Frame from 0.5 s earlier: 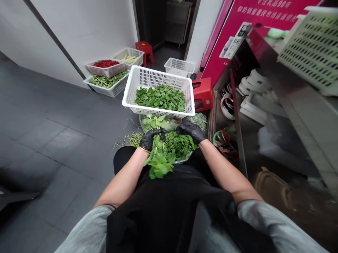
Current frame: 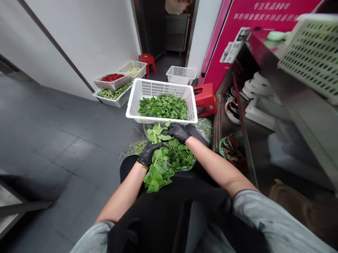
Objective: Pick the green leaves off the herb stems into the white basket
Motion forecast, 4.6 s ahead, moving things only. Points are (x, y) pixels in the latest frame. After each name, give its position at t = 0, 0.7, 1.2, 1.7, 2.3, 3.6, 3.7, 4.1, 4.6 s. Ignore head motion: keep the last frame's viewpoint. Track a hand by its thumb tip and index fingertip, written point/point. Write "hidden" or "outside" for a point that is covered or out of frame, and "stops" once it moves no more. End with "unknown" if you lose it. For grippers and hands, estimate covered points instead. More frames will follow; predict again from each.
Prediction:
bunch of leafy herb stems: (158, 156) (148, 147) (147, 149) (145, 150) (146, 149) (145, 133) (145, 132) (147, 138) (130, 140)
left hand: (163, 144)/(165, 141) (148, 133)/(150, 130) (149, 136)/(152, 136) (146, 138)/(148, 136) (148, 139)/(149, 138) (147, 122)/(147, 123) (147, 122)/(147, 122) (147, 128)/(147, 127) (134, 132)/(130, 130)
right hand: (161, 133)/(162, 131) (160, 118)/(164, 122) (160, 116)/(164, 120) (157, 122)/(161, 125) (150, 133)/(149, 130) unknown

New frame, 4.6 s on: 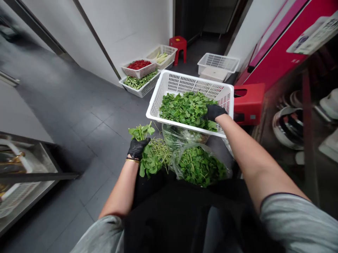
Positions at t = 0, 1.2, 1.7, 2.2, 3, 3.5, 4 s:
bunch of leafy herb stems: (146, 148) (168, 151) (170, 145) (168, 149) (173, 147) (170, 149) (171, 146)
left hand: (152, 138)/(148, 135) (180, 142)/(177, 137) unknown
right hand: (201, 107)/(205, 105) (175, 129)/(174, 129) (179, 132)/(178, 130) (198, 109)/(200, 110) (170, 130)/(168, 130) (190, 134)/(193, 134) (180, 137)/(180, 137)

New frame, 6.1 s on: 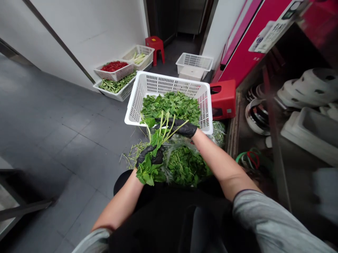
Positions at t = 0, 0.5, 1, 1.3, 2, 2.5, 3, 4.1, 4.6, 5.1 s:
bunch of leafy herb stems: (154, 148) (154, 155) (157, 142) (157, 146) (155, 149) (158, 146) (152, 143) (154, 146) (157, 146) (152, 144)
left hand: (155, 145)/(156, 153) (153, 149)/(156, 152) (162, 145)/(161, 141) (162, 146)/(162, 142) (158, 149)/(156, 147) (163, 152)/(158, 145) (152, 142)/(150, 142) (156, 146)/(153, 143) (161, 148)/(158, 144) (154, 144)/(153, 142)
right hand: (165, 131)/(160, 124) (182, 114)/(182, 122) (162, 132)/(163, 128) (160, 139)/(161, 139) (170, 126)/(173, 129) (157, 149)/(162, 149) (177, 105)/(183, 104) (171, 125)/(173, 131) (164, 144)/(164, 142) (176, 109)/(180, 106)

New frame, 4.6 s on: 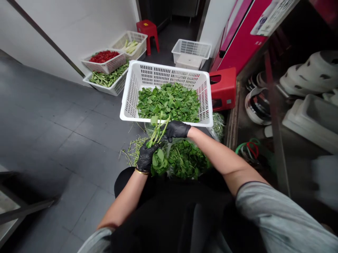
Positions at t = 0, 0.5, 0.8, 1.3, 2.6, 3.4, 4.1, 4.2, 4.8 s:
bunch of leafy herb stems: (156, 143) (150, 141) (155, 141) (153, 142) (145, 145) (147, 148) (149, 148) (147, 148) (140, 157)
left hand: (160, 144)/(157, 141) (153, 140)/(152, 138) (159, 144)/(155, 140) (152, 147)/(150, 140) (147, 143)/(148, 138) (152, 149)/(149, 142) (154, 153)/(152, 140) (150, 150)/(148, 140) (143, 161)/(145, 154)
right hand: (163, 140)/(163, 138) (175, 102)/(179, 99) (154, 134)/(156, 130) (162, 117)/(167, 124) (180, 99)/(182, 102) (152, 132)/(156, 136) (160, 130)/(163, 129) (164, 120)/(168, 123) (146, 164)/(146, 162)

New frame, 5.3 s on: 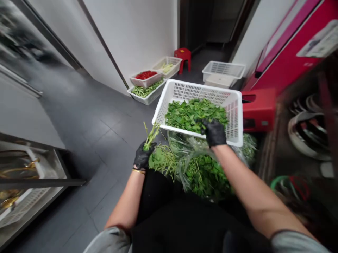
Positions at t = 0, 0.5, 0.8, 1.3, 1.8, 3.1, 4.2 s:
bunch of leafy herb stems: (152, 144) (148, 141) (162, 149) (164, 150) (162, 150) (165, 151) (168, 150)
left hand: (158, 148)/(152, 139) (152, 142)/(148, 136) (162, 149)/(162, 146) (164, 148)/(167, 145) (166, 147)/(167, 148) (170, 151)/(166, 147) (171, 152)/(170, 148)
right hand: (200, 118)/(203, 123) (180, 133)/(179, 133) (165, 134)/(168, 139) (167, 142)/(171, 147) (171, 156)/(174, 158) (161, 143)/(169, 146) (172, 143)/(173, 146)

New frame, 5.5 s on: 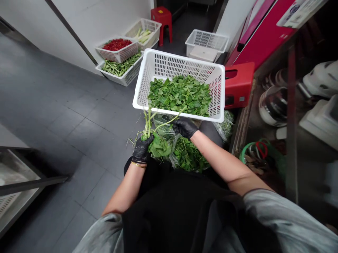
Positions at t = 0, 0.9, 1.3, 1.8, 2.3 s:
bunch of leafy herb stems: (152, 136) (151, 142) (152, 142) (143, 138) (152, 140)
left hand: (156, 137)/(153, 136) (150, 142)/(154, 137) (155, 141)/(159, 136) (143, 135)/(145, 134) (155, 140)/(154, 137)
right hand: (169, 123)/(174, 125) (170, 129)/(171, 127) (156, 147)/(157, 143) (189, 89)/(193, 86) unknown

